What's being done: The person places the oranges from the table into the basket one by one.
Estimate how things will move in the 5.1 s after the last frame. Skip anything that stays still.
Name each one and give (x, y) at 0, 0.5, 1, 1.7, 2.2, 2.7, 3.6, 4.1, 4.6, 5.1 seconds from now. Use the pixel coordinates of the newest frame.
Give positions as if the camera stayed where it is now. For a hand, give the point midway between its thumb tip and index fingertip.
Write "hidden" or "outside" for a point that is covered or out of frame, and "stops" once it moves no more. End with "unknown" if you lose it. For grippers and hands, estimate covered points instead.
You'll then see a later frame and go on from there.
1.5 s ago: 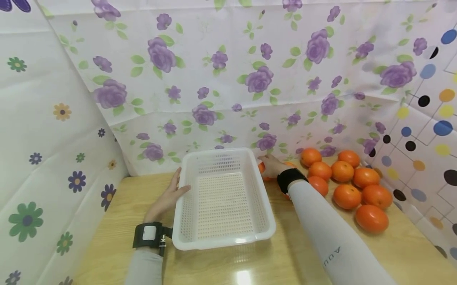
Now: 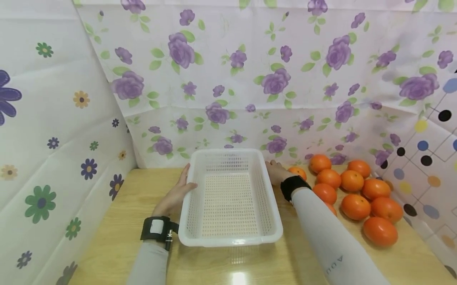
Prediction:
orange: hidden (276, 160) (266, 149) (245, 152) (235, 157) (227, 159) (214, 169) (212, 173) stops
right hand: (259, 169) (268, 159) (258, 149) (237, 153) (227, 157) (219, 160) (207, 169) (205, 172) stops

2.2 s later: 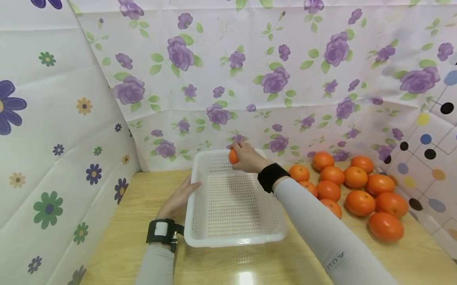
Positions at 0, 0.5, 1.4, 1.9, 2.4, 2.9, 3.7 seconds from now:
orange: (236, 157) (229, 160) (216, 170) (214, 173) stops
right hand: (229, 157) (221, 160) (210, 170) (207, 173) (208, 175) (206, 175) (209, 167)

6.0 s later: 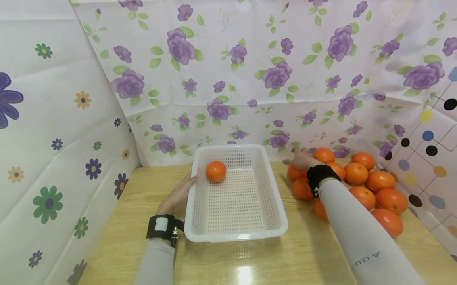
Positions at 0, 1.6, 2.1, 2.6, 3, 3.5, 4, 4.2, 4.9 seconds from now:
orange: (297, 172) hidden hidden (281, 145) (268, 141) (249, 144) (238, 151) (236, 155) (235, 163)

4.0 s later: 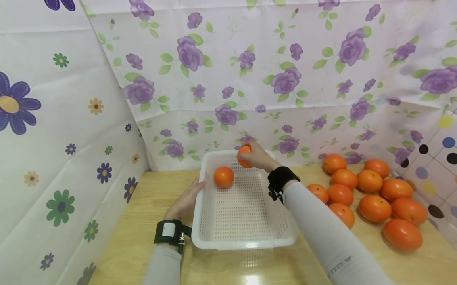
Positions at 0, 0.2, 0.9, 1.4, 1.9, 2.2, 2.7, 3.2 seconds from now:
orange: (246, 156) (243, 160) (243, 169) (242, 175) stops
right hand: (237, 151) (235, 154) (235, 164) (235, 171) (234, 171) (233, 170) (235, 166) (237, 159)

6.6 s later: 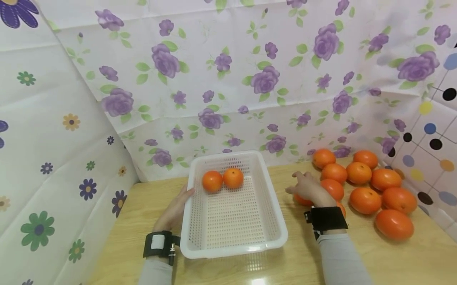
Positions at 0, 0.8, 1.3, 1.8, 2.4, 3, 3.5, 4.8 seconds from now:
orange: (303, 196) (297, 193) (296, 191) (294, 182) (290, 160) (260, 150) (233, 159) (209, 190)
right hand: (285, 181) (282, 188) (284, 189) (282, 177) (277, 155) (249, 146) (222, 156) (200, 191)

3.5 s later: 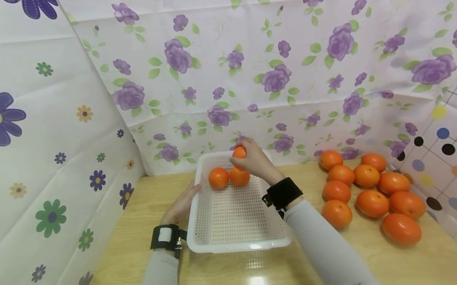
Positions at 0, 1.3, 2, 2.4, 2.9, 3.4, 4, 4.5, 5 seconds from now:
orange: (241, 157) (216, 187) (217, 196) stops
right hand: (231, 154) (207, 187) (207, 195) (207, 196) (207, 196) (207, 196) (205, 189) (207, 180) (211, 165)

